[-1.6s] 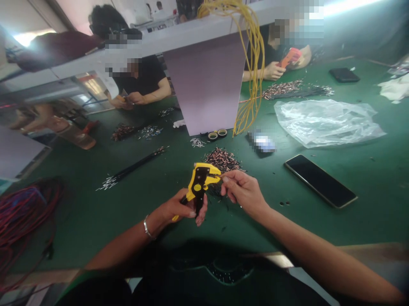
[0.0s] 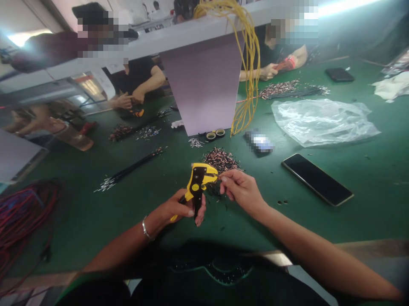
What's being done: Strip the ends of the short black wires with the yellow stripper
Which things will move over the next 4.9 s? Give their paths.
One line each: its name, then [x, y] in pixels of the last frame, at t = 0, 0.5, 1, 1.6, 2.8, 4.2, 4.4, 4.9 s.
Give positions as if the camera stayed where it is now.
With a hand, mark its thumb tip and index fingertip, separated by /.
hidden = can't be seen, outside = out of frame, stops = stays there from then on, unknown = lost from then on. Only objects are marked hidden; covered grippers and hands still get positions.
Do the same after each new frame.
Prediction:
yellow and black wire stripper: [196, 186] [197, 185] [195, 182] [189, 177] [194, 175] [195, 176] [195, 176] [191, 169]
short black wire: [219, 177] [221, 175] [221, 176] [224, 173] [211, 198] [210, 194] [210, 195] [216, 184]
left hand: [193, 215]/[204, 206] [199, 212]/[202, 207] [199, 208]/[198, 203] [191, 206]/[197, 197] [201, 199]/[199, 190] [200, 198]/[200, 189] [200, 197]/[200, 189] [196, 193]/[196, 183]
right hand: [222, 179]/[221, 182] [220, 178]/[219, 179] [221, 176]/[220, 178] [226, 173]/[225, 175] [214, 198]/[209, 203] [214, 196]/[209, 200] [214, 197]/[209, 201] [221, 186]/[216, 191]

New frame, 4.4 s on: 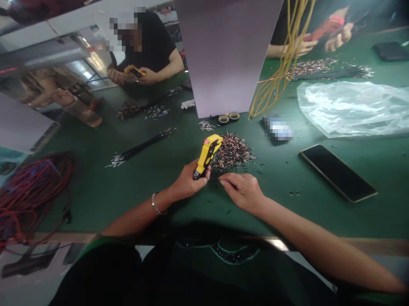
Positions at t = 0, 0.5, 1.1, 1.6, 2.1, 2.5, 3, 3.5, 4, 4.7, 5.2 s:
yellow and black wire stripper: [205, 158] [201, 150] [203, 157] [211, 164] [213, 168] [212, 168] [213, 169] [212, 170] [209, 164] [209, 164] [205, 162]
short black wire: [219, 178] [226, 168] [233, 162] [227, 167] [225, 170] [222, 171] [222, 171] [222, 173] [225, 169] [224, 170] [233, 158]
left hand: [208, 180]/[210, 172] [205, 175]/[206, 165] [199, 188]/[215, 173] [207, 196]/[220, 178] [211, 199]/[220, 183] [213, 200]/[219, 186] [215, 198]/[216, 190] [217, 193]/[214, 190] [213, 187]/[211, 182] [212, 185]/[207, 180] [196, 192]/[211, 183]
right hand: [223, 180]/[218, 184] [232, 170]/[226, 174] [237, 164]/[230, 164] [231, 173]/[224, 171] [227, 178]/[221, 175] [226, 180]/[219, 176] [225, 182]/[219, 176] [225, 179]/[220, 182] [227, 172]/[222, 174] [228, 173]/[223, 177] [235, 159]/[233, 161]

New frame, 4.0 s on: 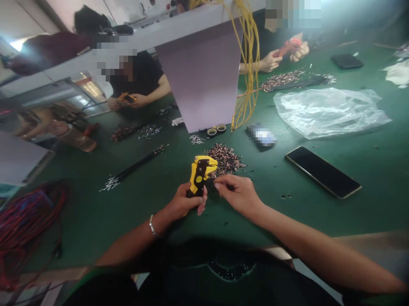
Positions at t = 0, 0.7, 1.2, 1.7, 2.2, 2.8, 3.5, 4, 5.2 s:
yellow and black wire stripper: [198, 178] [199, 177] [193, 177] [195, 180] [196, 182] [195, 182] [194, 182] [196, 182] [198, 165]
short black wire: [214, 181] [213, 182] [219, 170] [218, 171] [219, 172] [218, 172] [219, 172] [221, 172] [212, 185]
left hand: [204, 201]/[202, 196] [203, 198]/[199, 194] [186, 208]/[202, 196] [188, 213]/[205, 199] [190, 214]/[205, 201] [191, 215]/[204, 203] [197, 210]/[202, 204] [201, 208]/[201, 203] [207, 188]/[204, 178]
right hand: [216, 183]/[212, 186] [217, 184]/[213, 189] [220, 170]/[220, 173] [219, 173]/[217, 176] [218, 175]/[217, 176] [218, 175]/[216, 177] [218, 175]/[218, 178] [220, 174]/[219, 176] [215, 188]/[213, 193]

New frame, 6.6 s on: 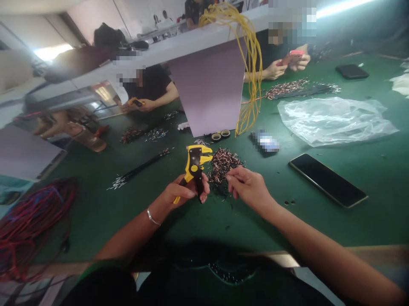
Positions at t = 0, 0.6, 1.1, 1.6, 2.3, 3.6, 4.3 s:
yellow and black wire stripper: [194, 167] [208, 180] [209, 182] [212, 183] [211, 185] [201, 175] [204, 179]
short black wire: [226, 177] [223, 184] [221, 185] [222, 186] [220, 186] [227, 174] [228, 175]
left hand: [192, 197]/[207, 181] [208, 210]/[218, 191] [212, 213]/[219, 194] [216, 211]/[217, 200] [216, 205]/[214, 201] [192, 199]/[209, 193] [191, 204]/[211, 199]
right hand: [228, 177]/[226, 179] [226, 186]/[225, 191] [224, 186]/[225, 194] [225, 188]/[227, 194] [220, 187]/[226, 195] [228, 175]/[226, 175] [227, 176]/[229, 178]

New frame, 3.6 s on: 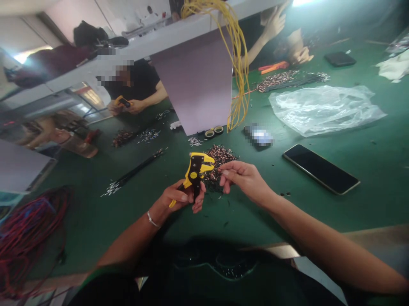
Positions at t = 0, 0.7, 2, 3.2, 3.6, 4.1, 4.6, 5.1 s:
yellow and black wire stripper: [194, 174] [197, 178] [198, 179] [196, 180] [196, 179] [197, 180] [198, 177] [188, 168]
short black wire: [220, 171] [221, 172] [221, 175] [220, 174] [220, 173] [222, 173] [222, 172] [216, 185]
left hand: [186, 200]/[204, 192] [186, 205]/[206, 198] [188, 207]/[206, 199] [191, 208]/[204, 200] [194, 206]/[203, 200] [199, 208]/[203, 202] [198, 205]/[202, 198] [200, 192]/[199, 179]
right hand: [221, 173]/[220, 172] [220, 173]/[223, 176] [220, 176]/[224, 175] [220, 178]/[223, 177] [221, 176]/[223, 176] [222, 173]/[225, 175] [222, 173]/[226, 174] [214, 190]/[218, 189]

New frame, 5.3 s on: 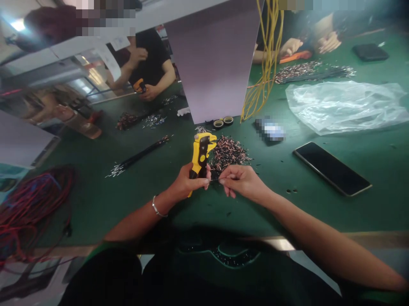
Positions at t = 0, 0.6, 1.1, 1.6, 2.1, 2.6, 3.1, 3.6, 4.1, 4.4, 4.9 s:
yellow and black wire stripper: [200, 156] [196, 155] [197, 156] [201, 159] [204, 163] [202, 162] [211, 170] stops
short black wire: [219, 179] [225, 175] [226, 166] [231, 162] [234, 160] [232, 169] [224, 172] stops
left hand: [211, 181]/[209, 170] [203, 180]/[205, 169] [200, 183]/[206, 167] [200, 187]/[210, 172] [198, 193]/[213, 180] [200, 191]/[213, 176] [211, 199]/[219, 183] [217, 196]/[215, 189] [218, 192]/[213, 186] [217, 194]/[216, 181] [218, 190]/[216, 183]
right hand: [218, 183]/[222, 184] [221, 176]/[226, 177] [226, 166]/[228, 168] [231, 162]/[233, 163] [235, 161]/[237, 162] [230, 169]/[232, 171] [223, 175]/[226, 176] [219, 175]/[225, 178] [219, 175]/[224, 175] [221, 172]/[225, 174] [221, 172]/[225, 176]

